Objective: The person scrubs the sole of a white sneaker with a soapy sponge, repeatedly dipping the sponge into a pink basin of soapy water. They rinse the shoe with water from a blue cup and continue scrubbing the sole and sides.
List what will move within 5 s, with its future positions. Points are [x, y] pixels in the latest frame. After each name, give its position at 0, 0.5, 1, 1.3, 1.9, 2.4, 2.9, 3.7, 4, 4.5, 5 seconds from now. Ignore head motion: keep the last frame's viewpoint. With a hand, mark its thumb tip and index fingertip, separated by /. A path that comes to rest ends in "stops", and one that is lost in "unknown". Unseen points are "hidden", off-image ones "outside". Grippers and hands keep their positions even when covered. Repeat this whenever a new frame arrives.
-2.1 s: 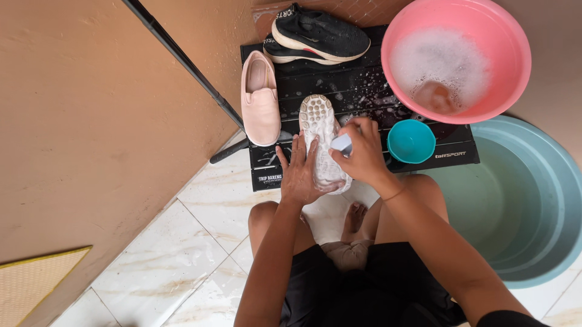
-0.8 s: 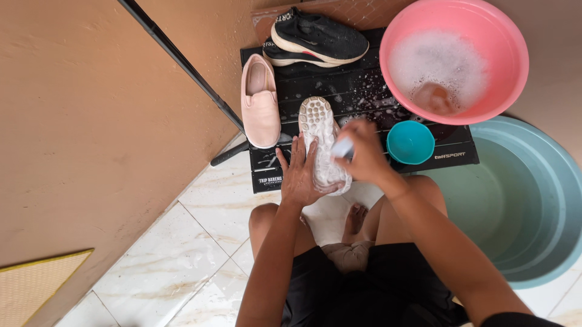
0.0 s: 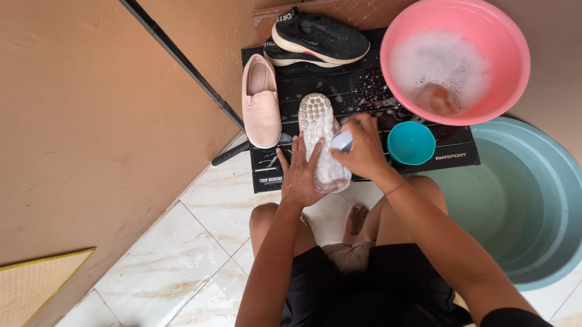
small pale blue scrub brush: [343, 142] [348, 144] [342, 158] [345, 148] [340, 158] [346, 150] [348, 155] [346, 157] [351, 151] [346, 161] [346, 167]
right hand: [334, 152]/[344, 133] [338, 151]/[348, 135] [333, 168]/[337, 151] [337, 155]/[342, 142] [332, 167]/[338, 152] [336, 157]/[348, 145] [338, 163]/[348, 150] [337, 165]/[344, 150] [339, 157]/[352, 145] [336, 166]/[346, 156] [334, 172]/[344, 162]

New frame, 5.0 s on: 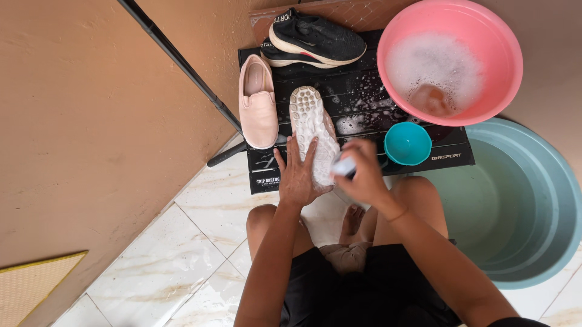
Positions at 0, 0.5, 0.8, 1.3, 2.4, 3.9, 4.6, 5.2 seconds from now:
small pale blue scrub brush: [344, 167] [335, 178] [349, 169] [336, 181] [336, 170] [336, 189] [347, 155] [321, 172]
right hand: [332, 173]/[342, 162] [325, 187]/[329, 174] [338, 173]/[345, 162] [326, 187]/[331, 176] [327, 179]/[332, 165] [327, 193]/[332, 185] [336, 162]/[346, 149] [318, 183]/[316, 166]

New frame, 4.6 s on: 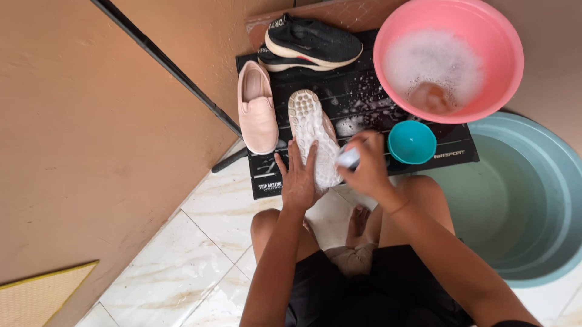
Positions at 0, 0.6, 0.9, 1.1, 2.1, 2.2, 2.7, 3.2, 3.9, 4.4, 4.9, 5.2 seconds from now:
small pale blue scrub brush: [348, 158] [323, 176] [329, 186] [350, 150] [346, 150] [331, 186] [325, 177] [341, 159] [341, 163] [330, 155] [327, 170] [339, 151]
left hand: [326, 189]/[315, 142] [326, 190]/[314, 144] [327, 191]/[316, 144] [337, 192]/[317, 143] [340, 190]/[317, 143] [334, 191]/[316, 144] [333, 193]/[317, 144] [342, 191]/[318, 143] [339, 191]/[317, 143] [344, 187]/[318, 144] stops
right hand: [338, 165]/[348, 152] [321, 187]/[317, 170] [327, 192]/[326, 179] [342, 158]/[350, 145] [341, 157]/[345, 143] [328, 194]/[325, 183] [322, 189]/[319, 170] [335, 168]/[337, 155] [336, 172]/[336, 156] [327, 167]/[324, 150] [324, 182]/[321, 164] [332, 162]/[334, 145]

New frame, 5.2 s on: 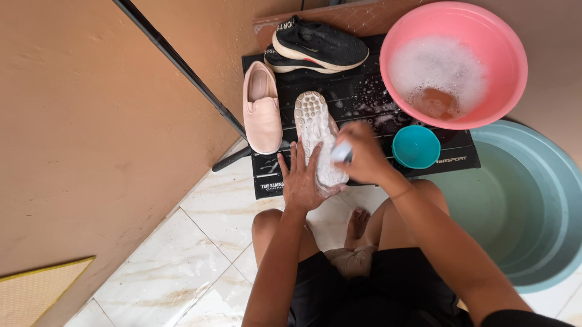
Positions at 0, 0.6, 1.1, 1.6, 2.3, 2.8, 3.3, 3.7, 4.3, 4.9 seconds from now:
pale pink shoe with white studded sole: [318, 142] [321, 142] [321, 143] [321, 145] [322, 144] [329, 153] [332, 170] [334, 178] [332, 173] [332, 173]
small pale blue scrub brush: [342, 153] [352, 157] [356, 166] [345, 145] [355, 132] [428, 100] [349, 174] [351, 191] [339, 158] [328, 184]
left hand: [345, 188]/[320, 144] [344, 193]/[321, 143] [340, 189]/[321, 144] [342, 192]/[321, 145] [348, 195]/[321, 145] [352, 185]/[327, 160] [345, 198]/[323, 179] [343, 207]/[327, 162] [338, 205]/[323, 154] [330, 201]/[317, 157]
right hand: [335, 164]/[337, 147] [343, 166]/[352, 152] [345, 173]/[357, 162] [339, 152]/[344, 140] [342, 143]/[355, 127] [417, 112]/[428, 98] [340, 183]/[346, 170] [341, 200]/[348, 186] [335, 167]/[338, 150] [328, 196]/[320, 182]

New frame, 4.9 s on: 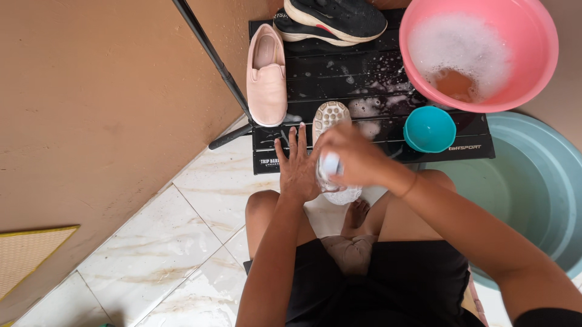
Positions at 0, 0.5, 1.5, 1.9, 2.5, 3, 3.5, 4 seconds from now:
small pale blue scrub brush: [331, 163] [335, 148] [346, 131] [328, 172] [334, 167] [330, 178] [327, 173] [333, 161]
right hand: [331, 176]/[324, 161] [332, 157]/[330, 144] [340, 139]/[344, 125] [328, 182]/[323, 170] [335, 182]/[328, 165] [332, 191]/[328, 178] [329, 186]/[325, 171] [335, 173]/[332, 157]

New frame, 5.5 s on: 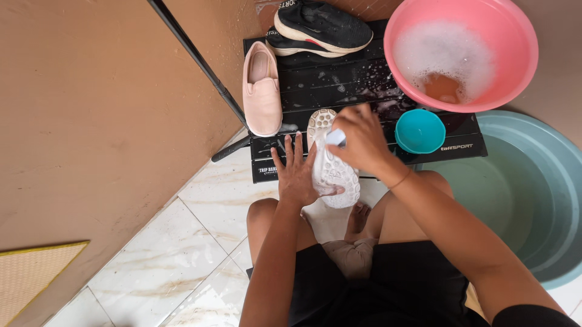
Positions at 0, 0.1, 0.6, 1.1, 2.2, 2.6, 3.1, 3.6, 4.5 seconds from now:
small pale blue scrub brush: [336, 138] [327, 178] [325, 162] [326, 144] [324, 143] [321, 173] [318, 183] [318, 189] [324, 156]
left hand: [339, 194]/[317, 142] [332, 194]/[314, 145] [335, 193]/[315, 142] [337, 192]/[314, 143] [336, 192]/[312, 140] [332, 191]/[311, 138] [325, 191]/[309, 143] stops
right hand: [332, 148]/[336, 134] [328, 191]/[324, 177] [328, 170]/[323, 158] [325, 152]/[328, 139] [323, 151]/[324, 138] [324, 187]/[317, 171] [321, 191]/[317, 180] [318, 188]/[311, 173] [324, 167]/[322, 150]

